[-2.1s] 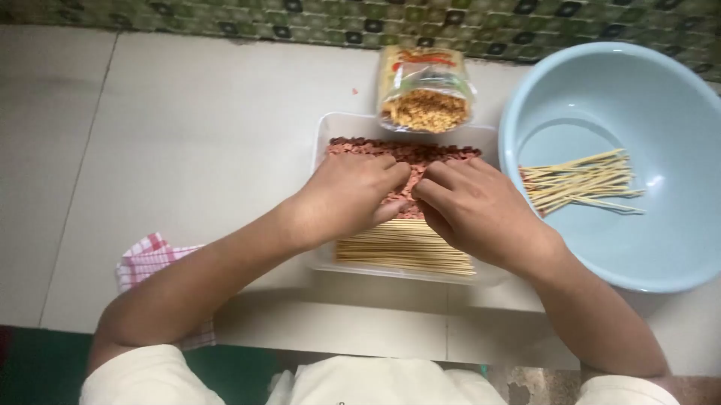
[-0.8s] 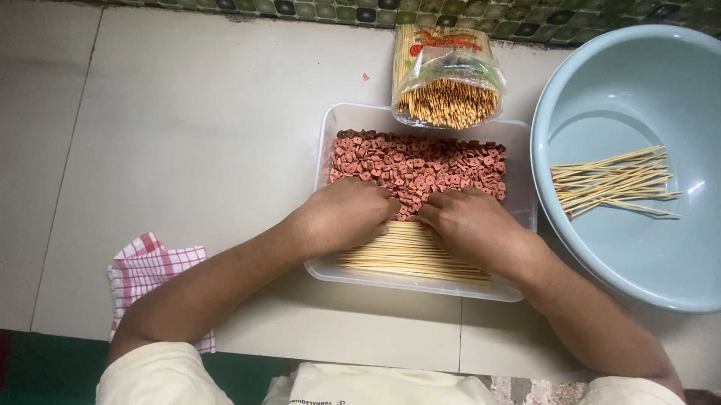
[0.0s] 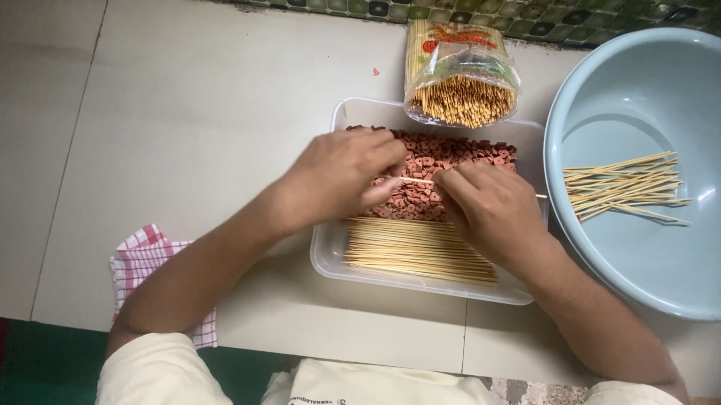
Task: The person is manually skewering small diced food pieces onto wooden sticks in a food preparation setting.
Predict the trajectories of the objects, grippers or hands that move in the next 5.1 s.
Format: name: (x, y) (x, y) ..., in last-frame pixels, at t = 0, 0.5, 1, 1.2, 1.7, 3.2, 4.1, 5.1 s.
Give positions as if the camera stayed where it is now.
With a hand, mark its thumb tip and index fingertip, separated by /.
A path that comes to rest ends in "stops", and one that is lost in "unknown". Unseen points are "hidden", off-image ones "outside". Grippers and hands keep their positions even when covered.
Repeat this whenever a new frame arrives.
wooden skewer: (471, 188) (494, 199) (494, 193) (495, 192) (506, 187) stops
left hand: (390, 177)/(390, 164) (405, 184)/(405, 174) (364, 175)/(375, 161) (370, 176)/(381, 160) (398, 182)/(408, 167) (390, 196)/(403, 183) (416, 161)/(427, 142) (415, 164)/(423, 150)
right hand: (443, 193)/(442, 184) (442, 199)/(430, 187) (452, 192)/(440, 176) (452, 190)/(440, 175) (463, 168)/(449, 156) (454, 175)/(444, 162) (457, 175)/(448, 162) (451, 173)/(443, 164)

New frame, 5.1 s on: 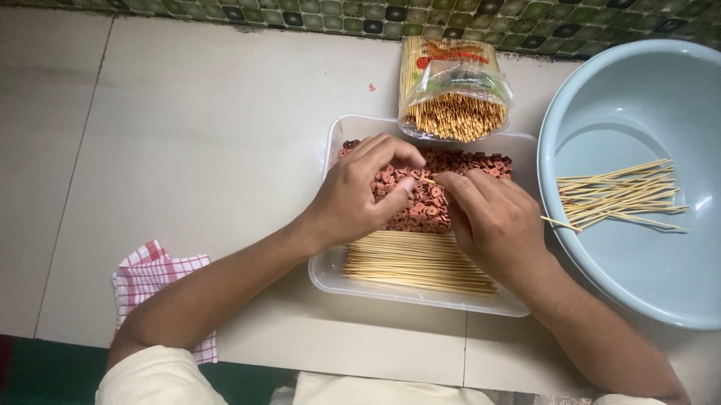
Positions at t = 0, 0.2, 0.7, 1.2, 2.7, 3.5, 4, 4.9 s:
wooden skewer: (499, 204) (499, 203) (480, 194) (442, 176) (439, 181) stops
small sausage slice: (419, 175) (421, 176) (399, 176) (369, 168) hidden (377, 177) stops
left hand: (413, 180)/(420, 166) (407, 181)/(414, 173) (388, 174)/(388, 171) (361, 163)/(362, 158) (401, 222)/(401, 207) (391, 239)/(398, 225) (389, 245)/(391, 227) (382, 235)/(381, 227)
right hand: (450, 188)/(441, 179) (451, 190)/(443, 180) (454, 191)/(440, 185) (467, 194)/(458, 190) (441, 211)/(442, 197) (431, 236)/(431, 230) (433, 239)/(433, 231) (436, 240)/(434, 231)

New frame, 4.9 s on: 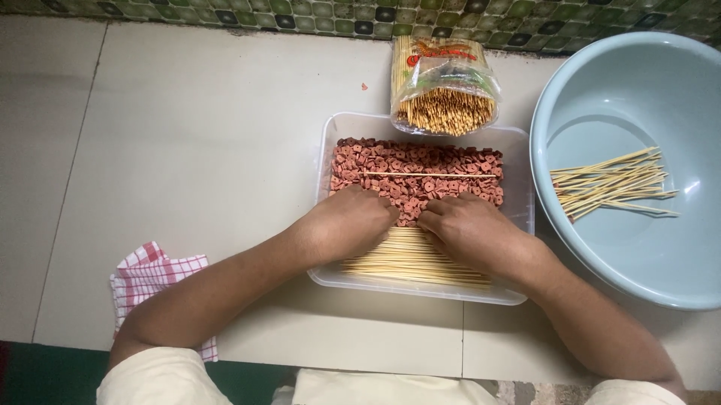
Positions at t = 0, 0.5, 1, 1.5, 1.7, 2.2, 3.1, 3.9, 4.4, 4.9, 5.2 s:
wooden skewer: hidden hidden (452, 210) (469, 196) (483, 203) (483, 202) (488, 196) stops
left hand: (377, 232)/(376, 223) (376, 230)/(376, 222) (389, 220)/(386, 207) (376, 188)/(371, 180) (393, 193)/(390, 188) (366, 200)/(376, 185) (390, 176)/(404, 161) (405, 182)/(412, 165) (408, 185)/(415, 166) (404, 182)/(411, 159) (399, 182)/(402, 168)
right hand: (430, 235)/(428, 226) (430, 232)/(426, 224) (437, 223)/(431, 216) (436, 201)/(437, 192) (433, 207)/(430, 204) (437, 200)/(430, 194) (445, 188)/(444, 179) stops

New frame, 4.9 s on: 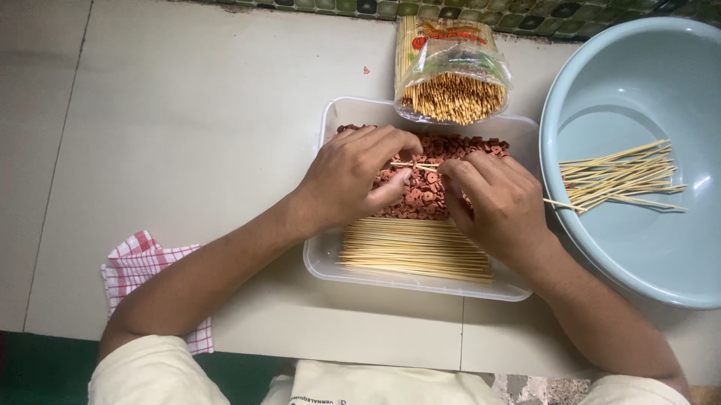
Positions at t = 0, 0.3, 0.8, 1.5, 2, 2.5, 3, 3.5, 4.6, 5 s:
wooden skewer: (498, 188) (498, 187) (488, 185) (442, 160) (446, 154) (443, 155) (437, 155) (435, 159) (432, 166) (432, 166)
small sausage slice: (415, 164) (412, 166) (408, 170) (367, 153) hidden hidden hidden hidden hidden hidden
left hand: (407, 170)/(416, 147) (403, 171)/(406, 157) (400, 173)/(398, 163) (356, 150)/(355, 148) (353, 151)/(355, 153) (351, 148)/(367, 132) (354, 156)/(365, 152) (354, 154)/(363, 152) (398, 231)/(397, 216) (391, 225)/(393, 213)
right hand: (450, 179)/(446, 170) (449, 177)/(445, 171) (449, 182)/(440, 174) (461, 180)/(457, 166) (450, 178)/(446, 163) (454, 171)/(447, 168) (456, 174)/(449, 164) (449, 176)/(450, 170) (428, 225)/(432, 219) (425, 229)/(427, 223)

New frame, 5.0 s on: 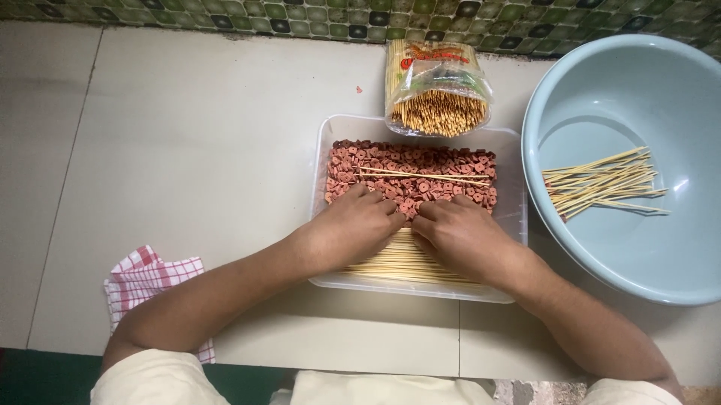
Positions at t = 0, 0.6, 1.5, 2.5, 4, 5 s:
wooden skewer: hidden hidden hidden (426, 186) (484, 208) (487, 202)
left hand: (387, 234)/(389, 223) (379, 226)/(388, 227) (377, 230)/(386, 221) (345, 167)/(341, 161) (365, 197)/(375, 190) (397, 169)/(407, 158)
right hand: (420, 237)/(422, 231) (423, 237)/(421, 228) (424, 232)/(418, 224) (447, 192)/(442, 188) (433, 207)/(431, 197) (449, 186)/(440, 180)

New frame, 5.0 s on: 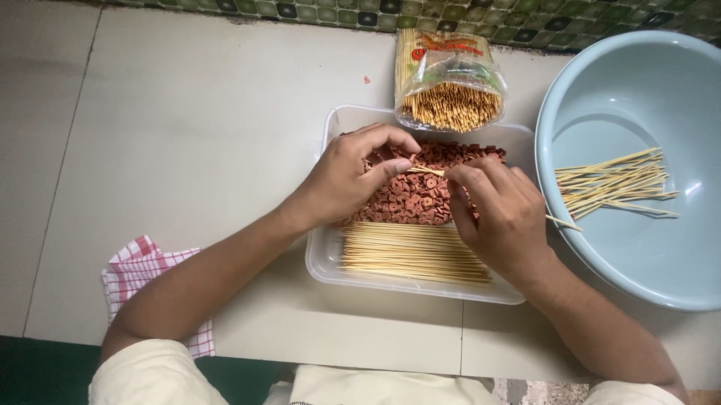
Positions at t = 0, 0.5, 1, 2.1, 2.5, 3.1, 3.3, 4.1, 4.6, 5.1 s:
wooden skewer: (497, 198) (497, 197) (495, 198) (486, 190) (468, 182) (443, 174) (439, 174) (436, 175) stops
small sausage slice: (411, 159) (415, 163) (418, 170) (413, 174) (385, 168) hidden hidden hidden hidden hidden
left hand: (406, 162)/(417, 151) (408, 167)/(419, 156) (410, 174)/(419, 162) (405, 178)/(402, 171) (378, 166)/(377, 163) (350, 168)/(353, 166) (348, 172)/(352, 165) (347, 176)/(344, 170) (348, 172)/(345, 168) (371, 169)/(373, 155)
right hand: (458, 180)/(449, 175) (457, 178)/(448, 173) (453, 181)/(443, 176) (451, 185)/(441, 177) (461, 186)/(440, 179) (450, 192)/(436, 183) (447, 194)/(428, 184) (436, 198)/(428, 184) stops

